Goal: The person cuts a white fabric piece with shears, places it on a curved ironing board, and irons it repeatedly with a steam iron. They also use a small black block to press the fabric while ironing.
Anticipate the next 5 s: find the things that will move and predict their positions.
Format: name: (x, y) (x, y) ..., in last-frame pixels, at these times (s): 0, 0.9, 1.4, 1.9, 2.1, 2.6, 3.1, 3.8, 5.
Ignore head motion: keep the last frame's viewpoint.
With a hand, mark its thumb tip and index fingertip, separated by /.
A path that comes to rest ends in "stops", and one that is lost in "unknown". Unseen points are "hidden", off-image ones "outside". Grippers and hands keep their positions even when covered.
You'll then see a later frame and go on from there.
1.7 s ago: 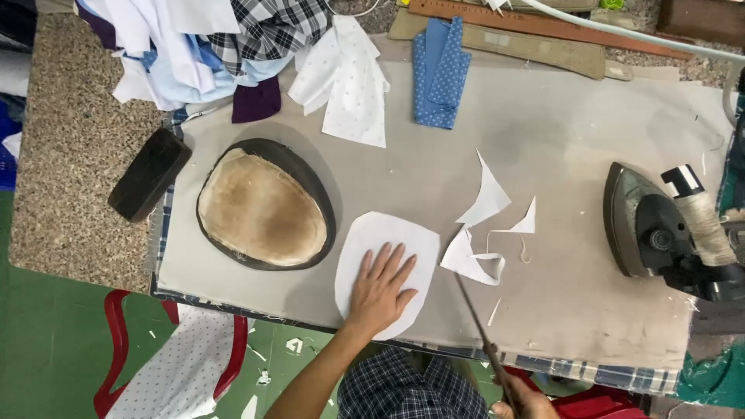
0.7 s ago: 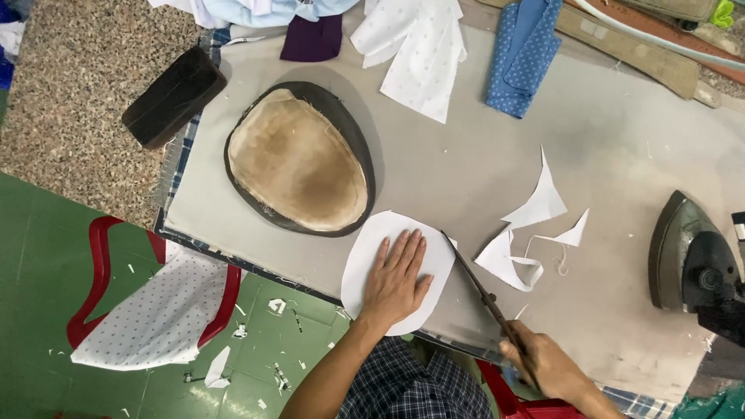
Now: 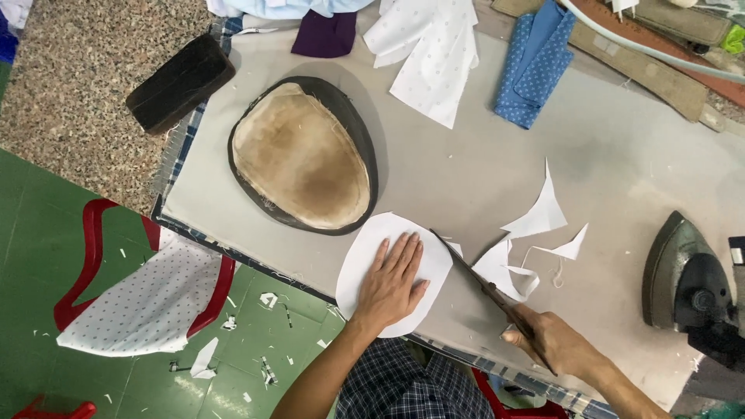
white oval fabric piece: (393, 274) (396, 264) (396, 264) (397, 263) (395, 264) (397, 264) (398, 265) (411, 271) (407, 245)
large dark metal shears: (491, 291) (479, 363) (459, 336) (473, 328) (466, 303) (473, 292) (494, 278) (519, 344) (469, 318)
left hand: (430, 281)/(422, 243) (434, 300)/(445, 291) (440, 303)/(449, 295) (439, 302)/(448, 296) (437, 303)/(448, 297) (439, 304)/(447, 298) (440, 304)/(448, 296) (442, 301)/(436, 256) (427, 265)/(427, 228)
right hand: (502, 333)/(491, 297) (488, 412)/(473, 397) (449, 376)/(442, 361) (474, 372)/(464, 353) (463, 348)/(455, 331) (480, 339)/(465, 319) (503, 323)/(511, 321) (520, 401)/(511, 382) (464, 364)/(458, 348)

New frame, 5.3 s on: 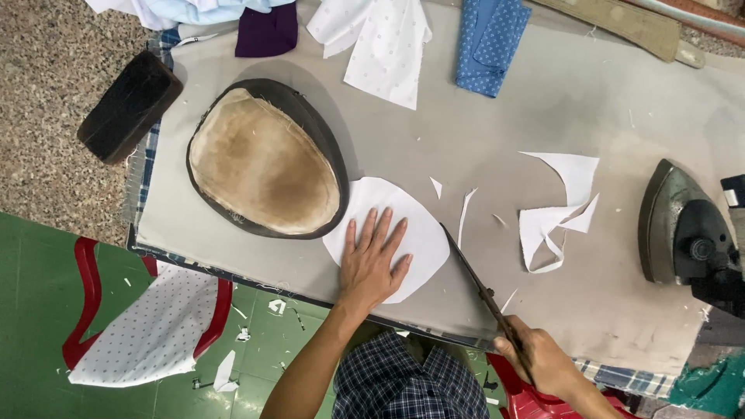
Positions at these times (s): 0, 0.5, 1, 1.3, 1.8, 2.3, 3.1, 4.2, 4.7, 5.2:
white oval fabric piece: (387, 239) (386, 239) (387, 238) (387, 238) (390, 241) (269, 127) (434, 251) (418, 237) stops
large dark metal shears: (485, 294) (481, 282) (617, 191) (672, 157) (594, 138) (596, 147) stops
egg-shaped padded ironing board: (268, 159) (268, 159) (268, 159) (268, 159) (268, 159) (280, 184) (442, 249) (418, 233) stops
bunch of white fabric scraps: (559, 209) (559, 209) (559, 209) (602, 316) hidden hidden hidden hidden hidden hidden
left hand: (411, 255)/(405, 218) (410, 255)/(405, 218) (490, 216)/(454, 168) (614, 365)/(577, 324) (429, 242)/(445, 212) (217, 200)/(223, 214) (385, 282)/(375, 285) (324, 213)/(333, 198) (398, 257)/(393, 212) (337, 237)/(317, 193)
right hand: (495, 342)/(502, 345) (493, 329)/(492, 318) (575, 238)/(582, 228) (626, 209)/(634, 203) (564, 199)/(585, 176) (336, 219)/(346, 216) (525, 295)/(546, 275) (463, 272)/(487, 252) (430, 271)/(454, 241) (568, 208)/(592, 185)

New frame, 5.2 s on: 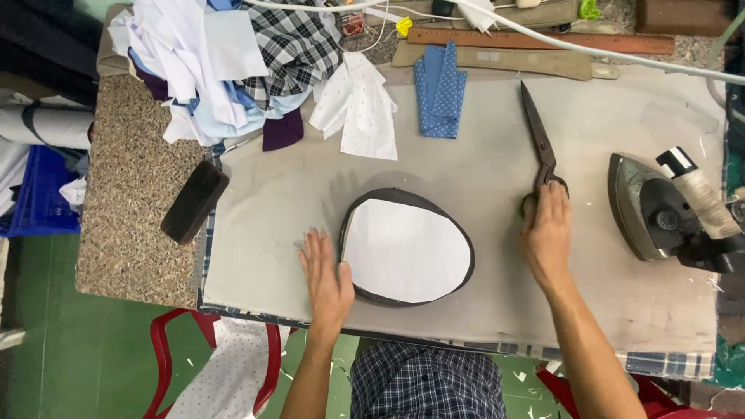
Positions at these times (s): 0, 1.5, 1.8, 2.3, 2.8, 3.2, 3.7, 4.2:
white oval fabric piece: (405, 250) (407, 247) (398, 238) (405, 251) (394, 240) (387, 233) (388, 234) (399, 246)
large dark metal shears: (546, 151) (550, 254) stops
left hand: (345, 262)/(325, 232) (407, 279)/(391, 247) (398, 268)/(380, 238) (410, 283)/(390, 250) (392, 270)/(372, 240) (378, 261)/(360, 234) (390, 265)/(362, 235) (409, 303)/(385, 247)
right hand: (532, 208)/(543, 185) (538, 296)/(561, 271) stops

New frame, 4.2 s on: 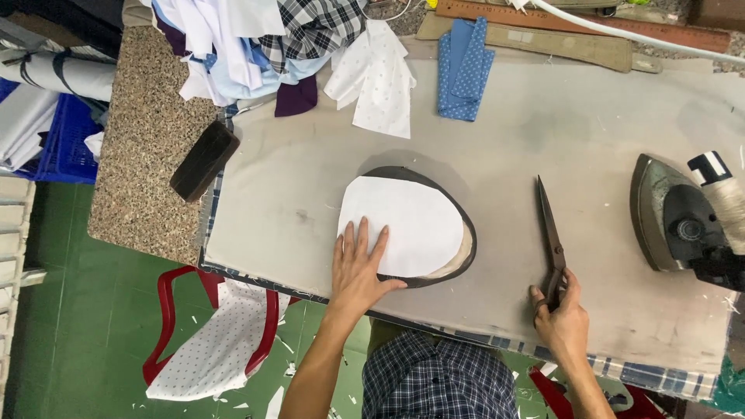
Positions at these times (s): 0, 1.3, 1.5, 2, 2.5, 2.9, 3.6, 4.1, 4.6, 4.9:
white oval fabric piece: (400, 227) (399, 232) (384, 229) (369, 220) stops
large dark metal shears: (556, 251) (556, 250) (546, 265) (448, 350) (402, 302) (413, 303) (424, 284) (440, 275) (427, 248) (429, 250)
left hand: (404, 286)/(386, 226) (399, 267)/(404, 235) (387, 252)/(392, 227) (392, 236)/(395, 206) (394, 236)/(399, 203) (395, 236)/(398, 203) (398, 242)/(395, 204) (400, 244)/(393, 202) stops
right hand: (535, 290)/(563, 271) (534, 290)/(563, 270) (533, 311)/(532, 292) (458, 383)/(445, 385) (392, 344)/(392, 331) (401, 346)/(404, 350) (430, 332)/(429, 326) (447, 324)/(460, 338) (440, 294)/(444, 296) (440, 297)/(455, 309)

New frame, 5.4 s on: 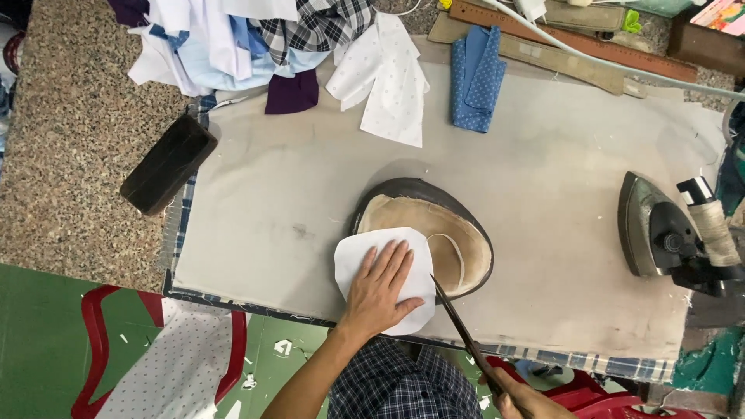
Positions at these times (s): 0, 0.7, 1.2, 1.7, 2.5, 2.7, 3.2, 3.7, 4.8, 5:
white oval fabric piece: (385, 280) (381, 279) (381, 279) (388, 271) (308, 351) (346, 311) (333, 298) (379, 311) (437, 249) (434, 255)
large dark metal shears: (474, 351) (448, 309) (465, 292) (548, 210) (555, 200) stops
left hand: (427, 300)/(412, 251) (419, 301)/(408, 251) (420, 299)/(408, 250) (424, 285)/(408, 240) (300, 380)/(305, 364) (330, 322)/(321, 314) (328, 312)/(314, 306) (367, 320)/(351, 336) (440, 280)/(439, 242) (436, 285)/(436, 248)
right hand: (497, 395)/(476, 380) (448, 356)/(453, 360) (481, 336)/(478, 331) (525, 250)/(549, 241) (385, 386)/(390, 281) (396, 331)/(396, 325) (420, 249)/(446, 209) (407, 316)/(396, 307) (521, 262)/(530, 243) (453, 297)/(466, 264)

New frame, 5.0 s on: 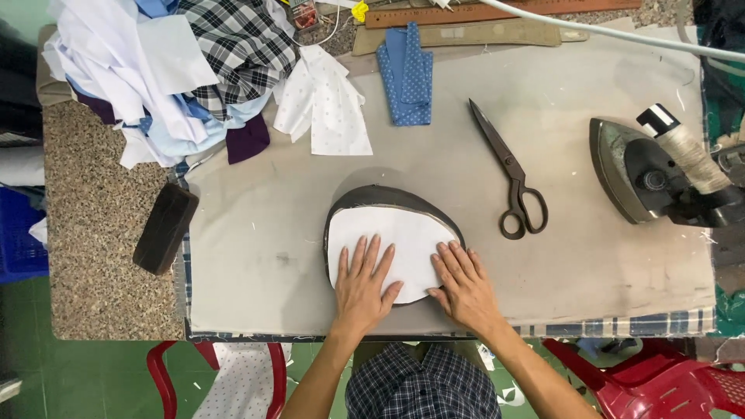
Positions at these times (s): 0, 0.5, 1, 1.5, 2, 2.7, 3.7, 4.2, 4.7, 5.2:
white oval fabric piece: (393, 254) (388, 268) (392, 251) (389, 248) (392, 248) (315, 254) stops
large dark metal shears: (514, 170) (514, 170) (514, 170) (514, 170) (514, 170) (517, 200) (488, 286) (494, 269) (472, 248) (454, 230)
left hand: (404, 282)/(395, 246) (394, 294)/(389, 261) (402, 279)/(396, 243) (386, 259)/(373, 224) (386, 261)/(373, 225) (424, 256)/(415, 227) (402, 261)/(385, 235) (399, 258)/(381, 235) (396, 259)/(377, 235) (382, 261)/(364, 243)
right hand: (426, 290)/(430, 255) (426, 308)/(429, 273) (430, 289)/(434, 256) (414, 271)/(419, 235) (419, 272)/(423, 236) (523, 254)/(533, 218) (495, 332)/(505, 311) (513, 312)/(519, 288) (493, 288)/(505, 277) (478, 268)/(493, 251)

